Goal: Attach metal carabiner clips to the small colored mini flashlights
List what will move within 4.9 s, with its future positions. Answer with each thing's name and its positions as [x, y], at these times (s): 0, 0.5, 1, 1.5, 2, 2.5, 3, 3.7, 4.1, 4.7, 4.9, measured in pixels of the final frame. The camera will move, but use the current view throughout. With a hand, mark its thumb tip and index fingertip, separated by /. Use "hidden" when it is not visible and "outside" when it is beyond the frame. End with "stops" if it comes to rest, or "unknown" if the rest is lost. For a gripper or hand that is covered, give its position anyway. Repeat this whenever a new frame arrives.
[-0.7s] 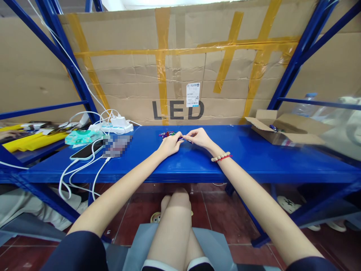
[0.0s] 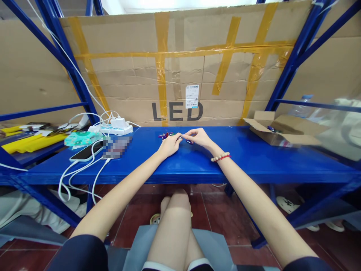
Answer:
purple mini flashlight: [180, 138] [181, 139] [182, 141] [181, 141] [180, 139] [179, 135] [182, 139] [186, 144] stops
left hand: [181, 139]/[183, 139] [183, 140]/[185, 140] [184, 141]/[185, 144] [182, 141]/[185, 142] [181, 140]/[184, 138] [181, 134]/[184, 136] [186, 139]/[188, 142] [186, 144]/[187, 148] [186, 142]/[191, 143] [187, 142]/[189, 146] [187, 144]/[189, 146]
right hand: [182, 137]/[183, 138] [183, 139]/[184, 138] [183, 141]/[185, 140] [182, 141]/[184, 142] [181, 139]/[183, 141] [183, 135]/[183, 133] [188, 137]/[186, 139] [186, 142]/[191, 144] [184, 137]/[189, 144] [190, 139]/[190, 142] [190, 140]/[191, 144]

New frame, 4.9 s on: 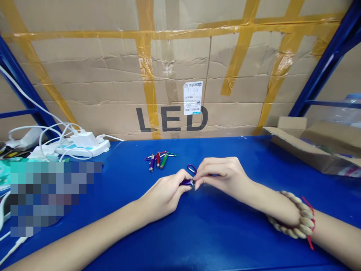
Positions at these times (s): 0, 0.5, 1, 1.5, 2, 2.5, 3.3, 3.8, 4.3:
left hand: [188, 184]/[191, 186] [186, 184]/[186, 189] [187, 182]/[195, 183] [187, 181]/[193, 183] [187, 180]/[193, 183] [188, 178]/[193, 178] [186, 183]/[188, 188] [187, 180]/[194, 175] [186, 178]/[192, 173]
right hand: [194, 182]/[195, 185] [187, 187]/[194, 188] [188, 183]/[197, 188] [188, 182]/[197, 186] [190, 185]/[195, 182] [198, 177]/[198, 182] [186, 186]/[198, 199] [186, 178]/[199, 188] [184, 176]/[194, 185]

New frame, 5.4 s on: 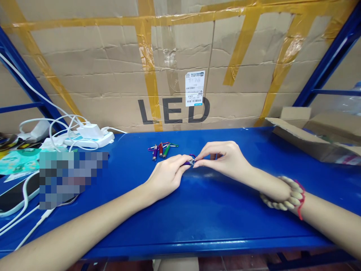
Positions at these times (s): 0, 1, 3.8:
purple mini flashlight: [188, 163] [188, 170] [182, 165]
left hand: [187, 164]/[194, 163] [189, 171]/[189, 175] [188, 164]/[189, 163]
right hand: [193, 165]/[196, 163] [190, 171]/[198, 176] [325, 131]/[325, 131]

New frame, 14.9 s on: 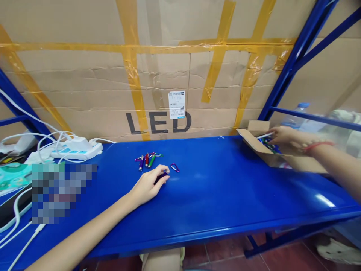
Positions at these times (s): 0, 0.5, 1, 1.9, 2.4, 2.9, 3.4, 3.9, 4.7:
purple mini flashlight: [162, 175] [161, 176] [162, 175] [165, 177] [165, 176] [164, 177] [152, 165] [160, 169] [161, 175]
left hand: [166, 176]/[169, 174] [167, 175]/[169, 173] [168, 176]/[169, 173] [168, 179]/[170, 174] [169, 177]/[171, 173] [170, 177]/[172, 175] [157, 165]/[160, 165] [161, 168]/[164, 171] [163, 174]/[167, 177]

